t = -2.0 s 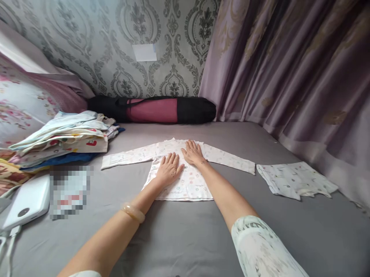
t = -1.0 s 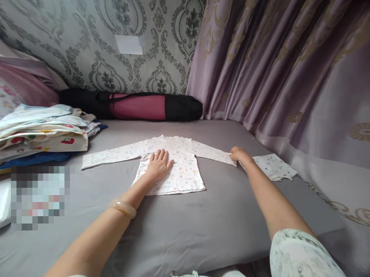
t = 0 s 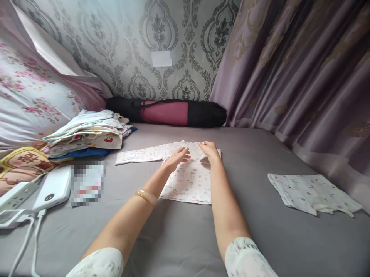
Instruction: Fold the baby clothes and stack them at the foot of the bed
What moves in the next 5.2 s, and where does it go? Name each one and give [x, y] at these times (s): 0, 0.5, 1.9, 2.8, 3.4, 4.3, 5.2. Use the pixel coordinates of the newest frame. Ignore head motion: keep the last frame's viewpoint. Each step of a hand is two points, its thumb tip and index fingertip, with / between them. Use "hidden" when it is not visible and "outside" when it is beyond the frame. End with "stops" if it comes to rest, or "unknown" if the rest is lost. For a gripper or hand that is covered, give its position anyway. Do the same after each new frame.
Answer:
left hand: [189, 146]/[190, 149] [194, 148]/[191, 148] [173, 148]/[177, 142] [184, 152]/[185, 148] [185, 153]/[181, 147] unknown
right hand: [198, 141]/[198, 146] [200, 136]/[201, 141] [200, 153]/[207, 147] [187, 153]/[186, 146] [191, 154]/[196, 147] [198, 153]/[208, 148] [161, 151]/[163, 146]

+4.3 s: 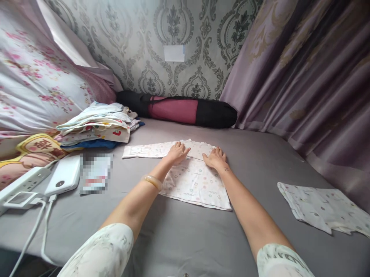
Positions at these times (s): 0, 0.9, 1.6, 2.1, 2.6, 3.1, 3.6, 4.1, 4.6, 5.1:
right hand: [204, 154]/[215, 149] [167, 148]/[169, 143] [164, 151]/[164, 145] [172, 142]/[169, 139] [184, 137]/[173, 143] [187, 143]/[184, 143] [201, 143]/[199, 142] [210, 146]/[208, 144] [212, 153]/[211, 150] [215, 155]/[215, 149]

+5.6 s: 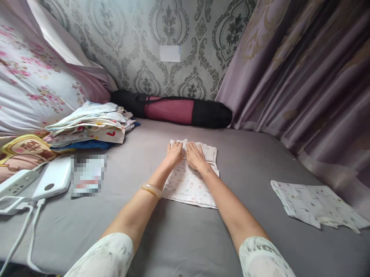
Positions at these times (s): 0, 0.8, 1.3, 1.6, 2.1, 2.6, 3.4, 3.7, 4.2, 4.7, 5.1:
left hand: [181, 150]/[184, 145] [183, 150]/[178, 143] [182, 150]/[176, 143] [185, 147]/[180, 139] [188, 148]/[186, 141] [190, 150]/[188, 143] [182, 163]/[184, 154] [164, 174]/[167, 166] [160, 184]/[159, 175] [157, 194]/[161, 184] [159, 176]/[162, 174]
right hand: [188, 151]/[187, 144] [193, 153]/[198, 146] [201, 153]/[209, 148] [201, 149]/[205, 143] [197, 149]/[200, 143] [193, 150]/[195, 144] [202, 162]/[200, 153] [221, 179]/[216, 172] [220, 196]/[217, 188] [225, 212]/[216, 200] [220, 188]/[220, 191]

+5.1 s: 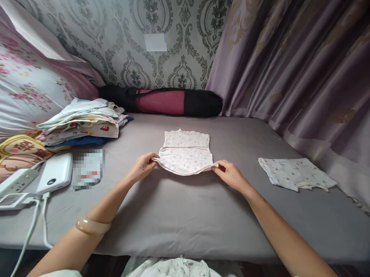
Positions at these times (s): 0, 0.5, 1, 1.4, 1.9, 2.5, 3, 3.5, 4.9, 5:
white long-sleeved baby shirt with pink print: [186, 153] [186, 148] [186, 144] [186, 142] stops
left hand: [157, 163]/[159, 161] [162, 145]/[160, 149] [164, 137]/[165, 141] [165, 133]/[167, 136] [166, 132]/[167, 134] [166, 134]/[165, 133] [184, 136]/[184, 132] [184, 139]/[184, 135] [173, 140]/[168, 134] [174, 138]/[170, 132]
right hand: [213, 167]/[213, 170] [212, 149]/[211, 151] [210, 140]/[209, 140] [208, 136]/[209, 136] [208, 135]/[209, 136] [208, 136]/[210, 138] [194, 137]/[192, 131] [186, 141]/[184, 134] [199, 141]/[203, 136] [199, 139]/[202, 134]

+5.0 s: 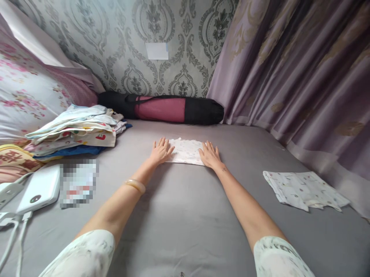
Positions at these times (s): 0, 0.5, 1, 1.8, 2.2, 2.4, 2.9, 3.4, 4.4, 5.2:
left hand: [174, 148]/[170, 141] [179, 148]/[175, 143] [183, 151]/[180, 145] [183, 150]/[184, 146] [180, 152]/[182, 149] [174, 151]/[176, 146] [165, 148]/[165, 144] [163, 148]/[165, 144] [168, 149]/[168, 143] [173, 155]/[174, 148]
right hand: [200, 150]/[203, 143] [195, 149]/[198, 143] [190, 150]/[193, 144] [187, 150]/[187, 143] [185, 150]/[185, 144] [182, 149]/[183, 143] [175, 148]/[177, 142] [169, 147]/[171, 142] [171, 147]/[172, 140] [185, 150]/[187, 144]

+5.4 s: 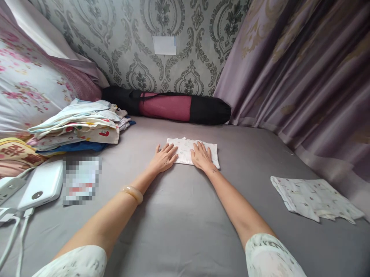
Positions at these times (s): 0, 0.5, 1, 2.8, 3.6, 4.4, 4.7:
white long-sleeved baby shirt with pink print: [191, 152] [191, 152] [191, 152] [193, 143] [192, 161] stops
right hand: [193, 151]/[195, 144] [200, 151]/[202, 145] [205, 151]/[208, 147] [217, 137]/[214, 135] [219, 171]/[214, 172] [196, 158]/[195, 148] [192, 159]/[190, 150]

